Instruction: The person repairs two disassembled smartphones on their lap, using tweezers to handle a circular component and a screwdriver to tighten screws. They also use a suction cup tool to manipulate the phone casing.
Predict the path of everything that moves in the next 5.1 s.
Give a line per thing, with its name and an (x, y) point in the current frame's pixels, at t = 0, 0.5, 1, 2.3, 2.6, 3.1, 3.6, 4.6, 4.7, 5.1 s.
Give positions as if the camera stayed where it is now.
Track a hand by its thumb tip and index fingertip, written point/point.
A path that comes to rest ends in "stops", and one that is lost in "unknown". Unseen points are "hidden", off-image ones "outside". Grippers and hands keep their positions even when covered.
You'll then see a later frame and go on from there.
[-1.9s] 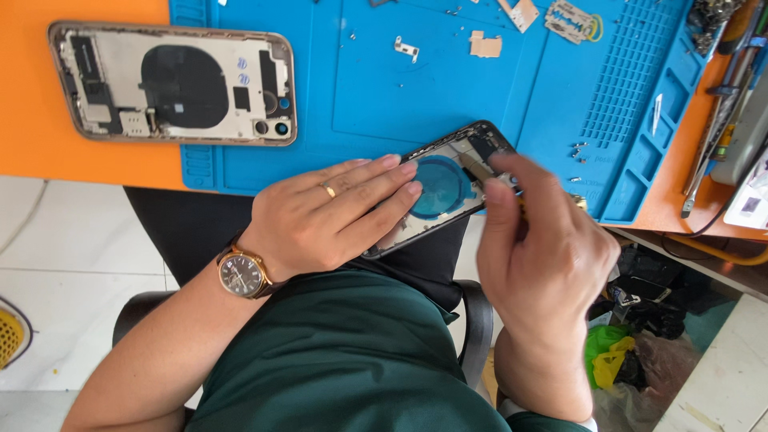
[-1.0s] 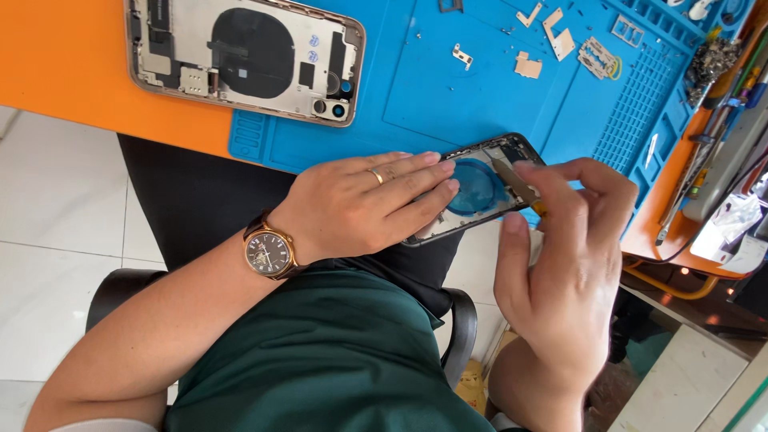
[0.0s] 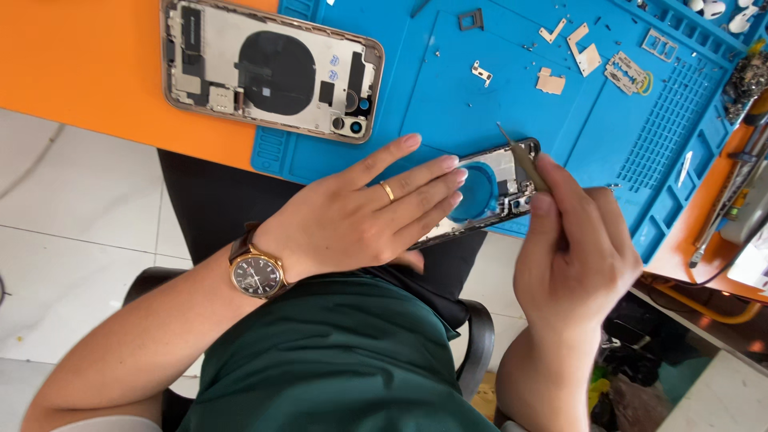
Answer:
black phone housing with round opening: (466, 194) (464, 193) (482, 191) (482, 188) (481, 189) (479, 190) (480, 191) (472, 189) stops
olive precision screwdriver with yellow cap: (532, 172) (510, 154) (635, 204) (564, 182) stops
left hand: (430, 242)/(462, 191) (501, 210)/(490, 106) (463, 259)/(485, 161) (450, 211)/(476, 186) (447, 211)/(474, 187) (445, 213)/(476, 186) (449, 216)/(476, 187) (447, 216)/(472, 188) stops
right hand: (546, 192)/(546, 164) (523, 176)/(520, 145) (655, 233)/(659, 206) (587, 187)/(575, 165) (588, 185)/(576, 163) (586, 186)/(576, 163) (587, 186)/(576, 162) (579, 204)/(606, 147) (589, 206)/(595, 151) (584, 203)/(586, 155)

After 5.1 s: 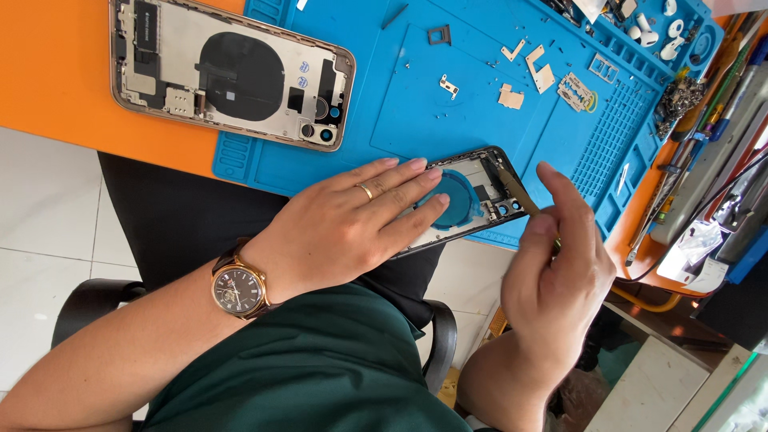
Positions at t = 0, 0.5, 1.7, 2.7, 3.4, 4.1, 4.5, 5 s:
olive precision screwdriver with yellow cap: (523, 198) (523, 197) (527, 197) (526, 200) (535, 198) (500, 166) (483, 177) (477, 181)
left hand: (416, 224)/(442, 199) (415, 222)/(443, 199) (412, 219)/(445, 199) (414, 220)/(444, 199) (410, 217)/(442, 200) (426, 227)/(449, 194) (440, 229)/(439, 199) (440, 227)/(435, 203)
right hand: (545, 217)/(547, 172) (535, 203)/(522, 186) (546, 204)/(530, 188) (547, 204)/(528, 190) (555, 197)/(532, 188) (508, 178)/(503, 154) (485, 184)/(473, 129) (483, 192)/(467, 132)

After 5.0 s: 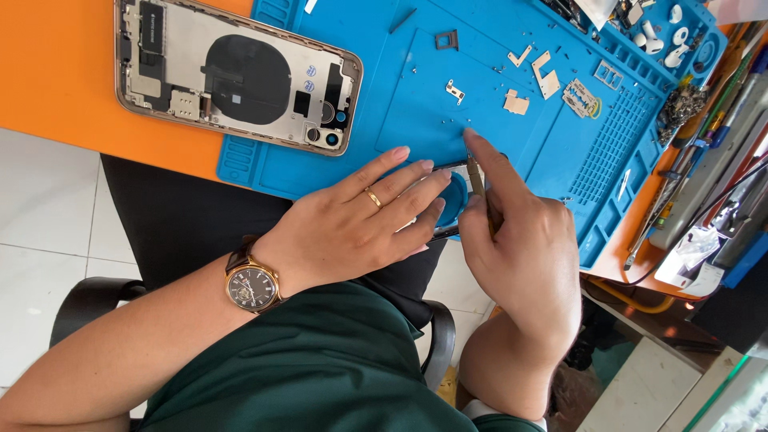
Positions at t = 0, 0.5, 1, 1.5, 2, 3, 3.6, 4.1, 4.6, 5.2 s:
black phone housing with round opening: (439, 199) (438, 201) (437, 201) (444, 203) (450, 209) (441, 208) (429, 224) (422, 224) stops
olive precision screwdriver with yellow cap: (478, 186) (473, 184) (485, 193) (576, 203) (642, 210) (642, 210) (642, 210) hidden hidden hidden
long steel tweezers: hidden hidden hidden hidden (674, 218) (753, 265) (589, 259) (564, 201) (557, 200) (552, 203)
left hand: (440, 232)/(435, 207) (433, 231)/(434, 210) (429, 227)/(436, 209) (422, 223)/(445, 206) (428, 233)/(451, 211) (418, 237)/(434, 217) (402, 254)/(425, 242) (398, 254)/(421, 236) stops
right hand: (483, 197)/(469, 137) (484, 199)/(461, 123) (498, 211)/(494, 134) (703, 239)/(696, 231) (664, 234)/(665, 234) outside/(741, 293) (567, 241)/(562, 239) (544, 203)/(541, 187) (532, 200)/(533, 187) (528, 203)/(530, 191)

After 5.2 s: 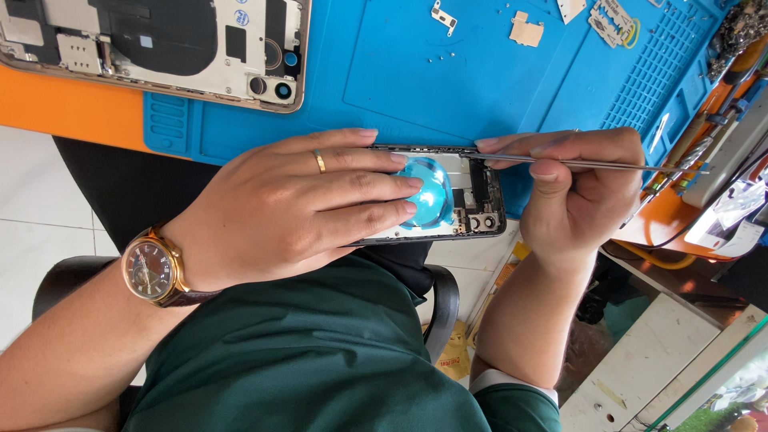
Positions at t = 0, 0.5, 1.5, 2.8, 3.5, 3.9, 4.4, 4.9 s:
long steel tweezers: (578, 163) (584, 164) (585, 159) (593, 198) (574, 195) stops
left hand: (383, 228)/(410, 206) (378, 231)/(411, 205) (379, 230)/(409, 205) (421, 223)/(423, 209) (388, 209)/(409, 203) (384, 203)/(407, 201) stops
right hand: (546, 164)/(549, 148) (540, 168)/(548, 148) (538, 165)/(543, 144) (556, 203)/(549, 181) (531, 202)/(537, 184) (538, 197)/(534, 183) (536, 197)/(533, 182) (543, 196)/(537, 183)

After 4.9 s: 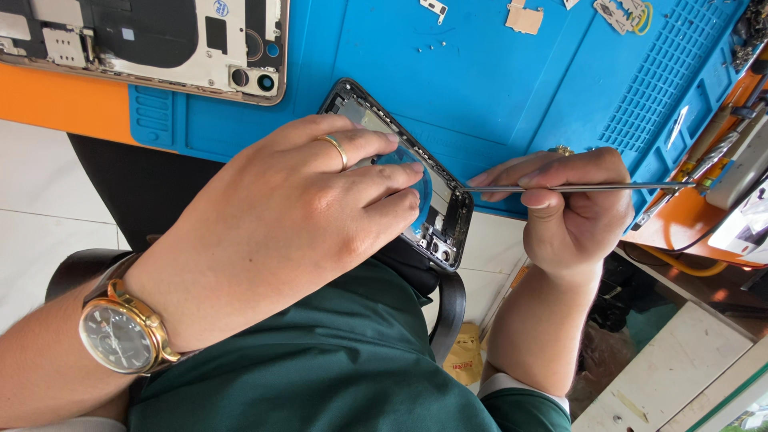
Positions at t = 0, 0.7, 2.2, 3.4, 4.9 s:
black phone housing with round opening: (392, 176) (392, 177) (388, 176) (415, 182) (420, 194)
long steel tweezers: (577, 187) (572, 188) (600, 196) (704, 180) (684, 191)
left hand: (370, 200)/(395, 198) (373, 199)/(390, 198) (362, 202)/(406, 189) (416, 199)/(420, 186) (435, 214)/(431, 197)
right hand: (538, 193)/(535, 179) (530, 196)/(529, 181) (563, 197)/(561, 175) (726, 159)/(746, 151) (540, 256)/(540, 240)

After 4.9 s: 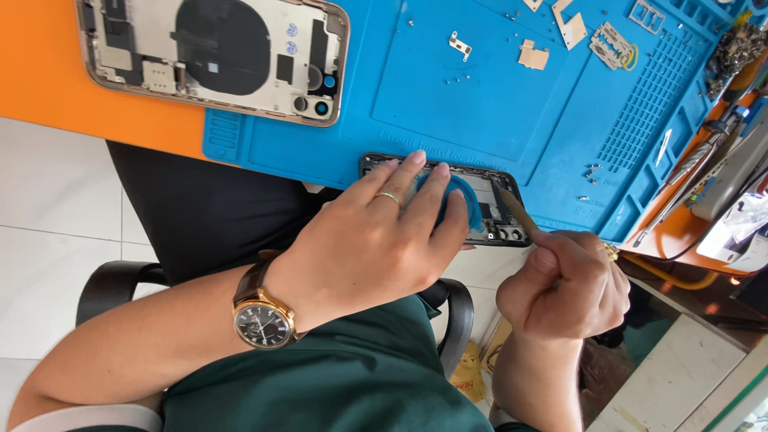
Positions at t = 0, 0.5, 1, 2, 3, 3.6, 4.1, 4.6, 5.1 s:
olive precision screwdriver with yellow cap: (518, 214) (516, 216) (512, 213) (520, 221) (501, 211) (512, 219) stops
left hand: (457, 218)/(454, 203) (458, 212)/(452, 203) (456, 210)/(450, 202) (452, 210)/(453, 199) (453, 213)/(447, 200) (453, 212)/(447, 198) (446, 210)/(445, 197) stops
right hand: (551, 252)/(548, 241) (548, 254)/(546, 243) (526, 243)/(527, 235) (582, 249)/(556, 216) (511, 230)/(520, 188) (528, 247)/(538, 197) (516, 241)/(527, 195) (522, 239)/(523, 203) (523, 226)/(516, 206)

